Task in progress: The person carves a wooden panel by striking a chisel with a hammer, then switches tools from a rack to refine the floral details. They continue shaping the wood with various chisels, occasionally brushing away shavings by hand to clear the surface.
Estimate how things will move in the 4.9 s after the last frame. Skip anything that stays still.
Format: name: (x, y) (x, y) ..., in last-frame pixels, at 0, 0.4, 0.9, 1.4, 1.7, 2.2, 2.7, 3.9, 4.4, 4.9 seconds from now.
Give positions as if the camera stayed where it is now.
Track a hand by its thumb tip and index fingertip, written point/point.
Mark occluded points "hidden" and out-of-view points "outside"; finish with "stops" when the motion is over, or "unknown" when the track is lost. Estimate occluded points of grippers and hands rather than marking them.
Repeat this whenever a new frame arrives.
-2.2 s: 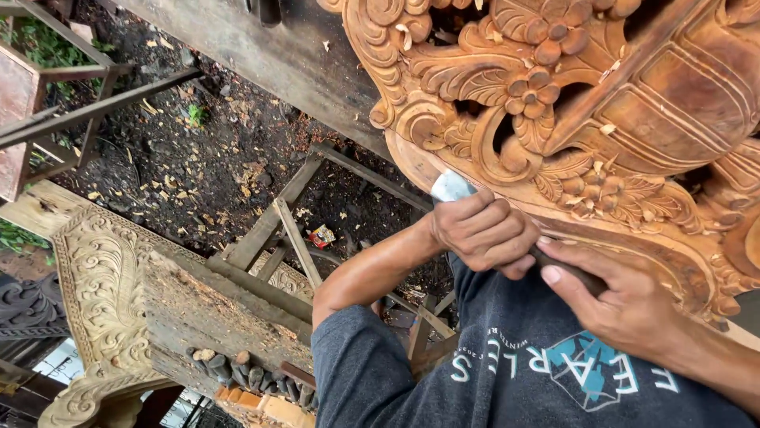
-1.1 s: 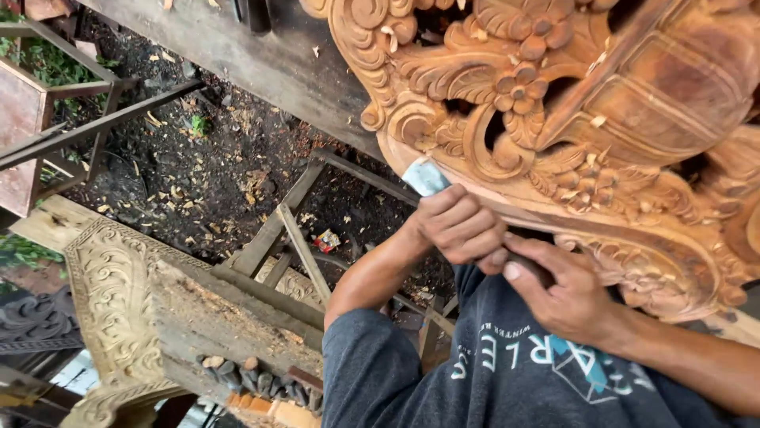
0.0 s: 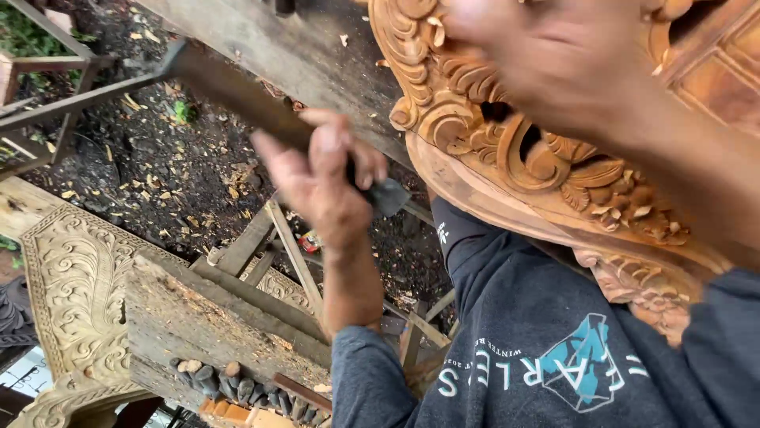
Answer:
wide chisel with dark wooden handle: (285, 125) (340, 97) (355, 109) (350, 116) (348, 120) (362, 131) (285, 230) (728, 281) (569, 229) (591, 226)
left hand: (324, 129)/(305, 107) (332, 109)/(325, 61) (347, 125)/(342, 89) (363, 134)/(332, 93) (342, 143)/(317, 98) (373, 147)/(340, 112) (297, 236)/(254, 203) (745, 298)/(716, 259) (545, 225)/(491, 185) (583, 215)/(526, 187)
right hand: (484, 11)/(489, 39) (329, 61)/(318, 21) (323, 77)/(277, 12) (330, 85)/(287, 32) (329, 111)/(279, 46) (342, 104)/(295, 59) (448, 195)/(419, 131) outside (587, 209)/(568, 181) (572, 204)/(532, 164)

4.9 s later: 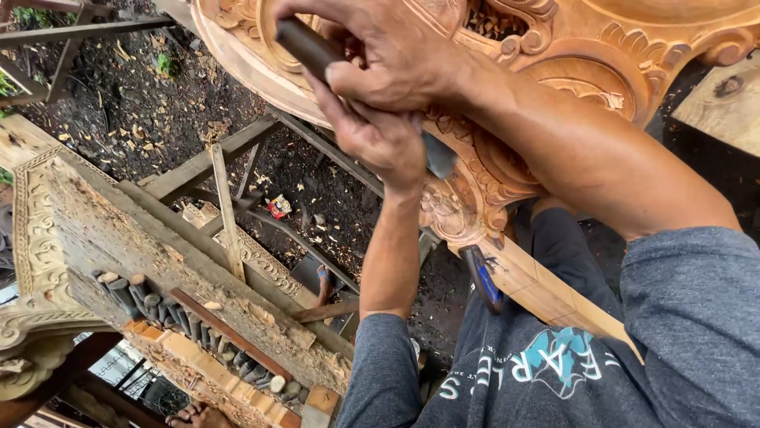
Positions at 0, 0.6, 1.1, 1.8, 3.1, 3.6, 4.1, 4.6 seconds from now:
wide chisel with dark wooden handle: (368, 101) (374, 78) (415, 85) (420, 77) (397, 96) (395, 93) (435, 104) (266, 174)
left hand: (352, 84)/(306, 54) (371, 74)/(319, 37) (406, 74)/(353, 37) (425, 62)/(370, 10) (364, 99)/(318, 52) (402, 101)/(339, 51) (439, 114)/(374, 58) (199, 170)/(235, 140)
right hand: (333, 66)/(283, 13) (341, 47)/outside (354, 18)/outside unknown

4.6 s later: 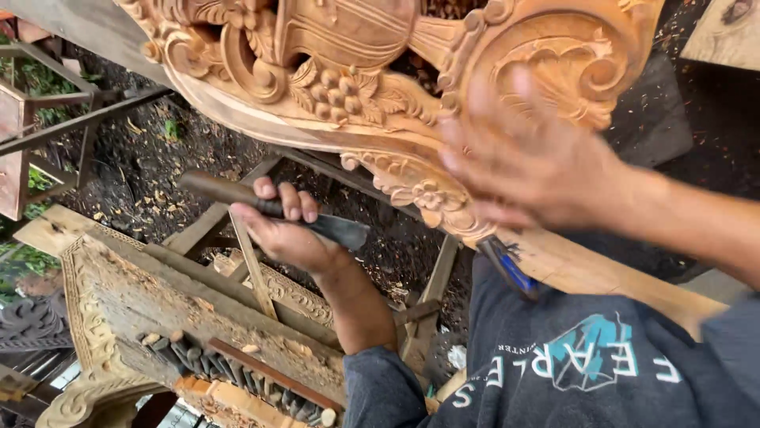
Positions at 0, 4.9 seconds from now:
wide chisel with dark wooden handle: (275, 209) (682, 116)
left hand: (223, 215)/(247, 187) (686, 140)/(711, 48)
right hand: (472, 197)/(452, 141) outside/(642, 64)

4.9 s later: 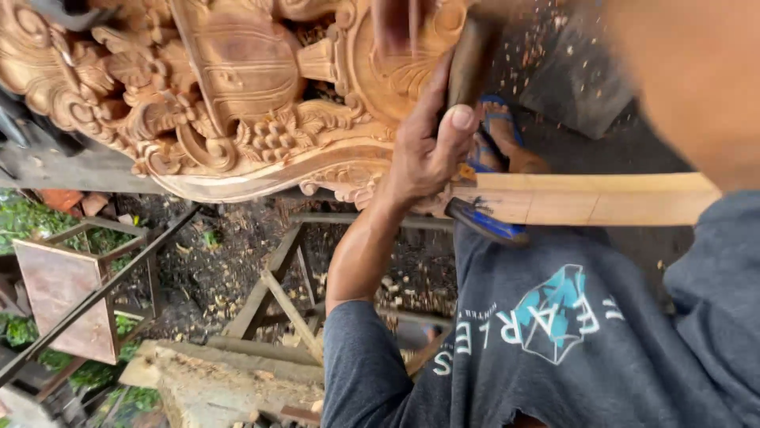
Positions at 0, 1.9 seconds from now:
wide chisel with dark wooden handle: (457, 109) (297, 124)
left hand: (464, 123)/(448, 65) (272, 126)/(240, 98)
right hand: (381, 57)/(417, 94) (341, 50)/(336, 46)

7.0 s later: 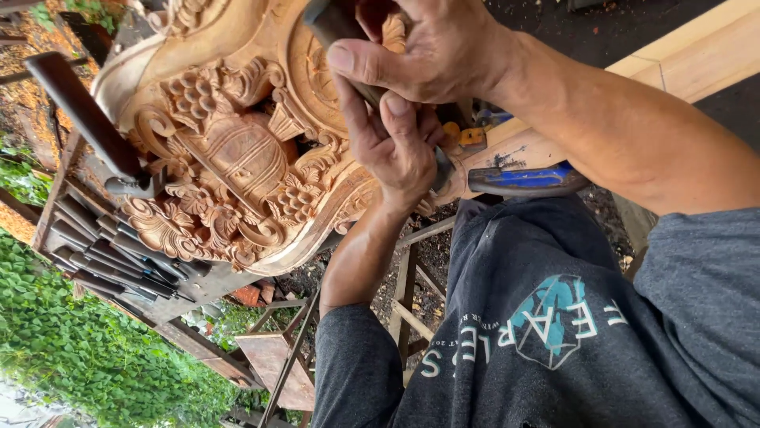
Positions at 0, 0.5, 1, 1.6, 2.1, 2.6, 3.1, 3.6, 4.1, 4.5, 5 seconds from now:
wide chisel with dark wooden handle: (382, 101) (337, 121) (204, 255) (299, 203) (410, 153) (382, 148) (381, 152) (385, 142) (378, 153) stops
left hand: (395, 101)/(338, 62) (326, 115)/(346, 104) (228, 249)/(190, 250) (326, 191)/(278, 202) (399, 154)/(380, 129) (398, 141)/(357, 122) (387, 149)/(348, 129) (391, 147)/(354, 125) (381, 149)/(347, 130) (372, 149)/(347, 136) (375, 151)/(350, 138)

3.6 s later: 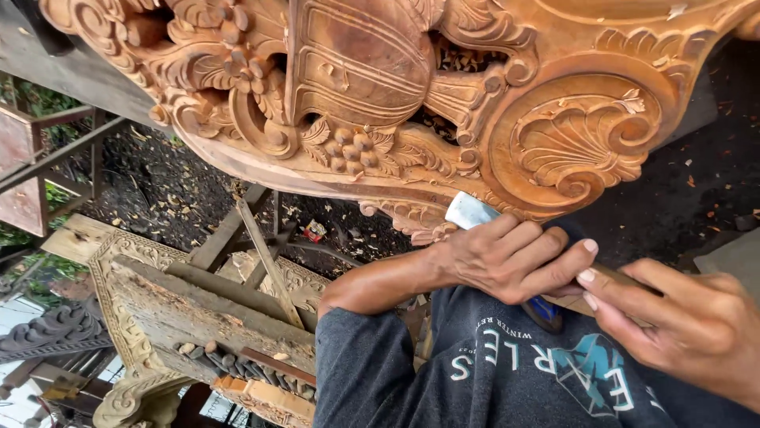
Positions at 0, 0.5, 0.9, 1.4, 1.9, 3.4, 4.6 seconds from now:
wide chisel with dark wooden handle: (558, 256) (537, 250) (546, 264) (544, 261) (502, 239) (512, 385) (545, 399)
left hand: (568, 275)/(582, 234) (573, 280)/(573, 229) (569, 272)/(559, 228) (580, 288)/(565, 238) (575, 281)/(537, 222) (524, 403)/(539, 418) (530, 417)/(551, 418)
right hand: (594, 301)/(586, 274) (584, 288)/(579, 265) (582, 291)/(580, 270) (586, 307)/(586, 280) (554, 264)/(547, 238) (478, 393)/(489, 380) (497, 404)/(515, 390)

